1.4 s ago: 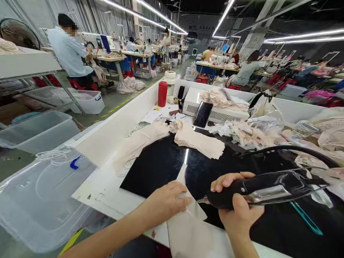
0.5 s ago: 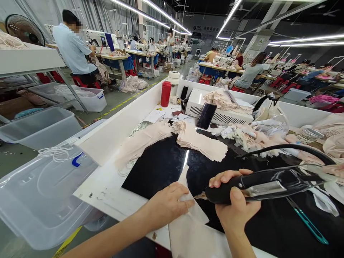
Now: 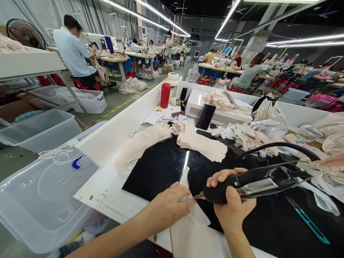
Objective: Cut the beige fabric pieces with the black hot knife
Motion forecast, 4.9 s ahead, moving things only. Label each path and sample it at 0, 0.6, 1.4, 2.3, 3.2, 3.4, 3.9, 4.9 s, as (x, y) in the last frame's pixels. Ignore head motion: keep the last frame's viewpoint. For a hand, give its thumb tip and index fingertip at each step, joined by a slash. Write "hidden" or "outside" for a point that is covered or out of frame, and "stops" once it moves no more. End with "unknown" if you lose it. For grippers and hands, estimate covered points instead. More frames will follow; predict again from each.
black hot knife: hidden hidden hidden (218, 171) (242, 176) hidden hidden (226, 165)
beige fabric piece: (190, 226) (188, 225) (190, 227) (187, 221) (187, 221) (187, 222) (186, 222) (185, 219)
left hand: (189, 206)/(193, 203) (185, 196)/(188, 191) (185, 213)/(190, 199) (185, 214)/(190, 200) (186, 203)/(189, 193) (188, 192)/(190, 190) (183, 199)/(186, 196) (183, 200)/(185, 196)
right hand: (225, 183)/(234, 171) (229, 187)/(238, 174) (235, 190)/(242, 176) (217, 175)/(227, 166) (216, 173)/(226, 164) (218, 176)/(227, 166) (224, 183)/(232, 171) (212, 167)/(222, 161)

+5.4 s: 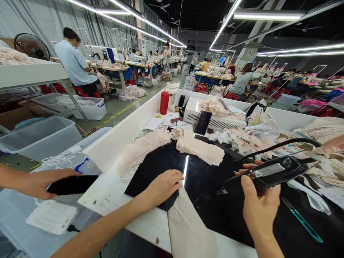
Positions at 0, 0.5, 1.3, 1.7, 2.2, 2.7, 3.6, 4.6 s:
black hot knife: (269, 174) (311, 207) stops
beige fabric piece: (187, 226) (188, 226) (190, 208) (194, 203) (192, 197) (194, 173) (150, 141) hidden
left hand: (180, 184)/(184, 181) (185, 183)/(184, 186) (165, 166)/(168, 166) (184, 207)/(191, 188) (177, 182)/(173, 178) (178, 154)/(176, 155) (151, 142)/(150, 141) (182, 172)/(181, 169)
right hand: (240, 173)/(253, 164) (268, 210)/(281, 209) (197, 196)/(196, 191) (198, 192)/(195, 183) (200, 196)/(198, 186) (213, 176)/(218, 185) (190, 177)/(186, 173) (196, 192)/(198, 182)

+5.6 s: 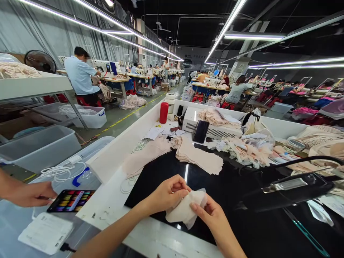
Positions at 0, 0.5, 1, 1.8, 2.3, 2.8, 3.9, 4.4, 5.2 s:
black hot knife: (290, 192) (290, 192) (290, 192) (290, 192) (290, 192) hidden (247, 173) stops
beige fabric piece: (187, 206) (181, 211) (178, 211) (195, 220) (200, 220) (196, 216) (184, 211) (182, 210) (181, 208)
left hand: (189, 192)/(185, 191) (194, 205)/(192, 193) (188, 190)/(186, 184) (197, 219)/(199, 218) (197, 215)/(203, 217) (205, 218)/(208, 215) (212, 230)/(208, 208) (213, 229)/(209, 207) (210, 228)/(207, 207)
right hand: (191, 201)/(188, 199) (190, 214)/(186, 200) (179, 229)/(185, 234) (210, 231)/(210, 230) unknown

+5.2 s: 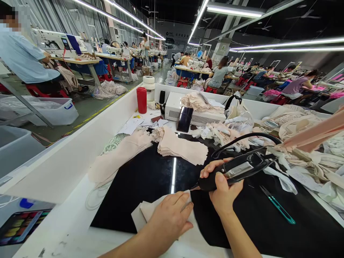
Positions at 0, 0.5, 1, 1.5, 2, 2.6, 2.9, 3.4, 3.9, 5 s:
black hot knife: (235, 171) (235, 171) (235, 172) (231, 175) (241, 174) (265, 197) (265, 198) (259, 194) (255, 194) (267, 203)
beige fabric piece: (164, 211) (164, 210) (164, 211) (164, 213) (170, 214) (158, 194) stops
left hand: (196, 226)/(192, 205) (195, 225)/(192, 204) (194, 226)/(192, 204) (194, 227)/(192, 204) (186, 212)/(186, 197) (196, 228)/(197, 213) (194, 228)/(193, 210) (193, 227)/(192, 211) (195, 226)/(193, 210) (182, 203)/(187, 209)
right hand: (216, 170)/(224, 162) (215, 172)/(223, 163) (214, 171)/(222, 164) (212, 173)/(218, 166) (221, 174)/(228, 165) (240, 192)/(249, 183) (239, 193)/(247, 182) (236, 190)/(244, 180) (230, 189)/(240, 181) (239, 198)/(248, 188)

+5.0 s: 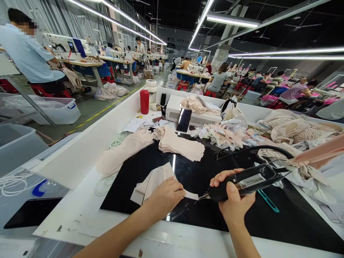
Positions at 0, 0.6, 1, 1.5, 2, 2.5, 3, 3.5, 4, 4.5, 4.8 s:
black hot knife: (246, 182) (246, 182) (246, 182) (246, 180) (232, 174) (238, 176) (238, 178) (234, 177) (241, 181) (247, 175) (249, 173)
beige fabric piece: (158, 183) (158, 183) (158, 183) (157, 182) (158, 182) (158, 182) (157, 182) (157, 182) (158, 183) (170, 181) (173, 185)
left hand: (180, 192)/(184, 197) (179, 191)/(183, 195) (179, 191)/(183, 194) (180, 192)/(184, 195) (182, 197)/(184, 195) (183, 197)/(183, 196) (182, 196)/(182, 197) (182, 197)/(183, 196) (182, 198)/(184, 195) (171, 183)/(176, 187) (172, 189)/(174, 193)
right hand: (225, 179)/(234, 173) (225, 180)/(233, 173) (226, 180)/(233, 173) (225, 177)/(233, 171) (212, 172)/(221, 165) (219, 173)/(228, 167) (218, 174)/(227, 168) (215, 175)/(224, 169) (222, 178)/(230, 172) (226, 170)/(237, 166) (230, 168)/(241, 164)

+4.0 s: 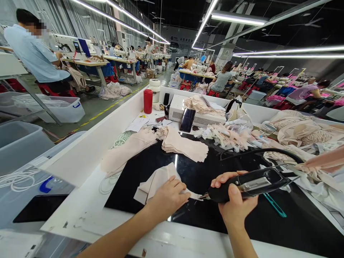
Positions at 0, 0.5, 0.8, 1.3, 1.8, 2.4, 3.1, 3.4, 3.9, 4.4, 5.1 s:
black hot knife: (249, 184) (254, 177) (256, 175) (242, 174) (236, 171) (230, 171) (240, 171) (235, 170) (233, 170) stops
beige fabric piece: (161, 183) (174, 181) (176, 186) (173, 200) (172, 202) (172, 203) (169, 204) (169, 204) stops
left hand: (186, 199)/(187, 196) (175, 184)/(179, 187) (175, 189)/(177, 194) (188, 201)/(192, 184) (189, 208)/(193, 182) (188, 207)/(192, 184) (187, 208)/(191, 185) (186, 209)/(189, 187) stops
right hand: (228, 180)/(237, 175) (232, 172)/(243, 168) (237, 170)/(248, 166) (225, 171)/(235, 166) (220, 167)/(229, 162) (213, 169)/(221, 163) (224, 168)/(231, 163) (219, 169)/(225, 162) (217, 169)/(224, 163) stops

